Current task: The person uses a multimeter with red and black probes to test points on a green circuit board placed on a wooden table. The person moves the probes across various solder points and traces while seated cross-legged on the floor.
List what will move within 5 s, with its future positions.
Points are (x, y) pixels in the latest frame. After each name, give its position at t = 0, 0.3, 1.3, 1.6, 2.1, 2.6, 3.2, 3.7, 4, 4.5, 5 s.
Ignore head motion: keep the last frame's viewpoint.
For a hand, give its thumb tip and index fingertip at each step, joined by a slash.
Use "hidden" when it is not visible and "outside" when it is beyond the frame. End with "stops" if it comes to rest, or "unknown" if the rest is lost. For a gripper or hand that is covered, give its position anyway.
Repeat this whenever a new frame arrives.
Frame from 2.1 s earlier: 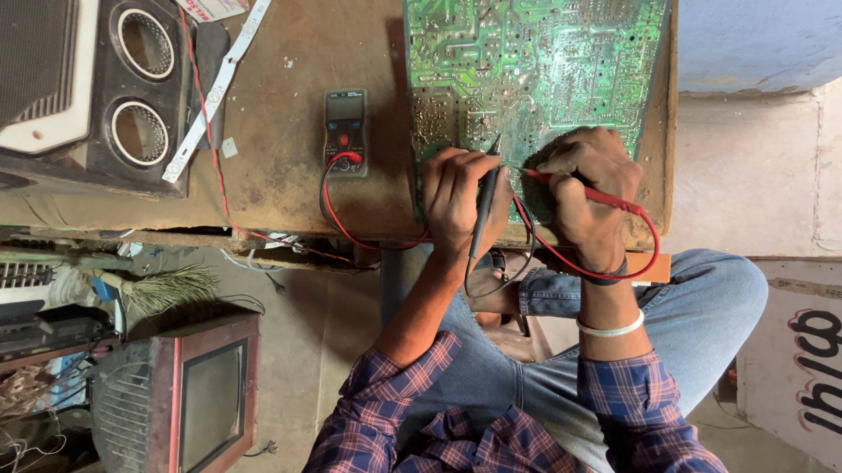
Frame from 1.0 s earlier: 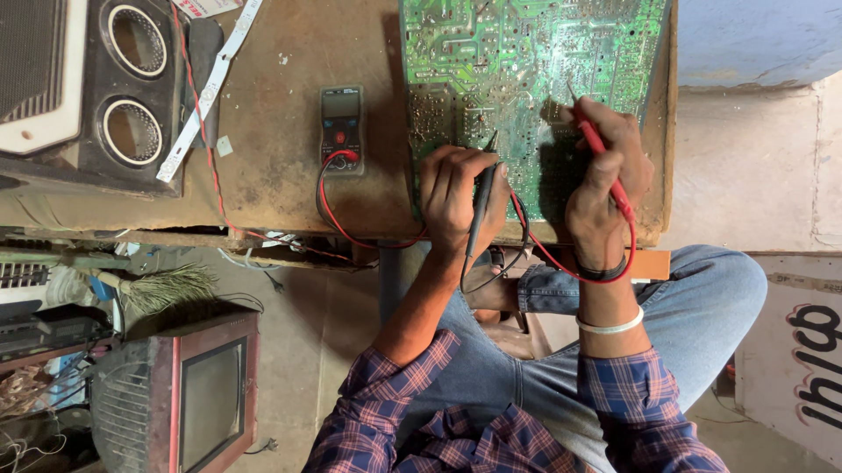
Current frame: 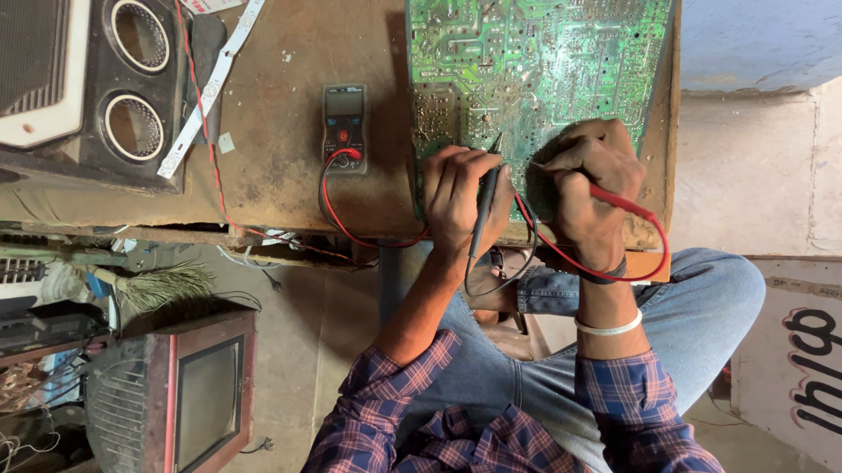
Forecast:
red multimeter probe: (597, 192) (588, 192) (591, 191) (586, 191) (592, 186) (570, 164) (559, 167) stops
right hand: (562, 170)/(551, 165) (555, 171)/(548, 166) (555, 172)/(545, 164) (554, 173)/(545, 167) (564, 164)/(555, 155) (540, 141)/(562, 135) (536, 158)/(536, 138) stops

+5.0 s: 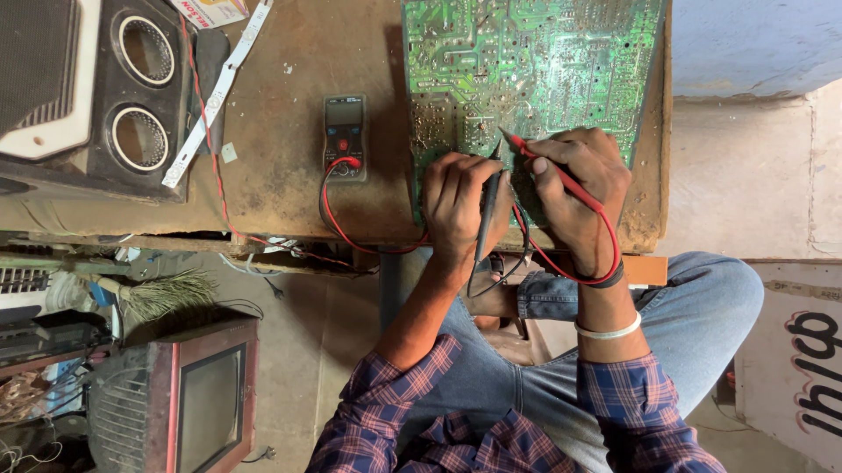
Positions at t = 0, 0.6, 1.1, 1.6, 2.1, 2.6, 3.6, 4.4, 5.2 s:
right hand: (537, 160)/(539, 148) (539, 159)/(540, 148) (544, 155)/(544, 145) (545, 157)/(543, 146) (546, 155)/(543, 147) (549, 157)/(545, 149) (555, 155)/(551, 148) stops

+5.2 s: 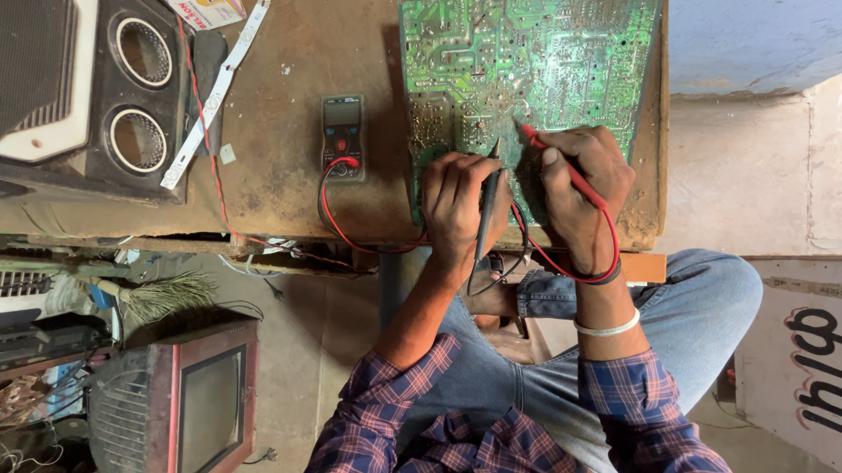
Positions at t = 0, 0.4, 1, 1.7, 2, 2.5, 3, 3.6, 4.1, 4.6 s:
right hand: (549, 147)/(545, 136) (544, 145)/(544, 129) (552, 141)/(552, 128) (548, 142)/(549, 125) (546, 142)/(547, 125) (548, 142)/(551, 126) (551, 141)/(554, 128) (557, 147)/(556, 133) stops

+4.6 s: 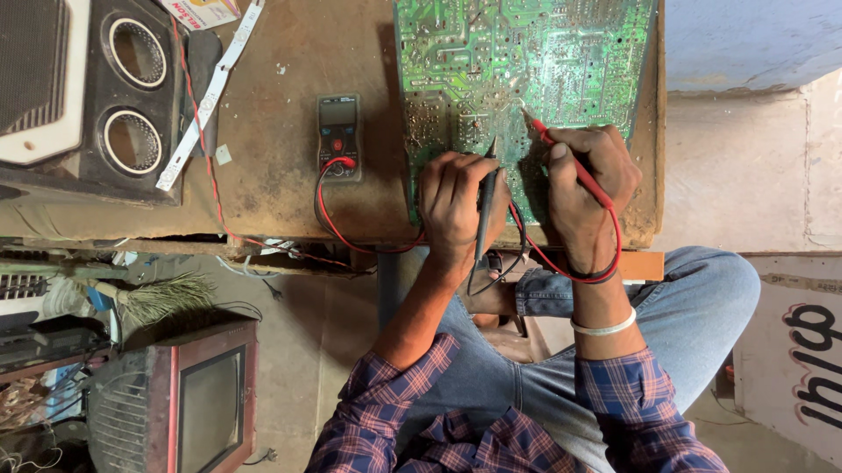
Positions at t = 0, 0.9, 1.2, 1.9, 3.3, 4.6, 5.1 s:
red multimeter probe: (572, 162) (569, 158) (570, 160) (569, 156) (560, 159) (578, 140) (575, 153)
right hand: (559, 141)/(557, 132) (557, 143)/(555, 131) (557, 142)/(556, 131) (558, 136)/(559, 121) (550, 143)/(550, 129) (539, 150)/(551, 123) (562, 136)/(566, 106)

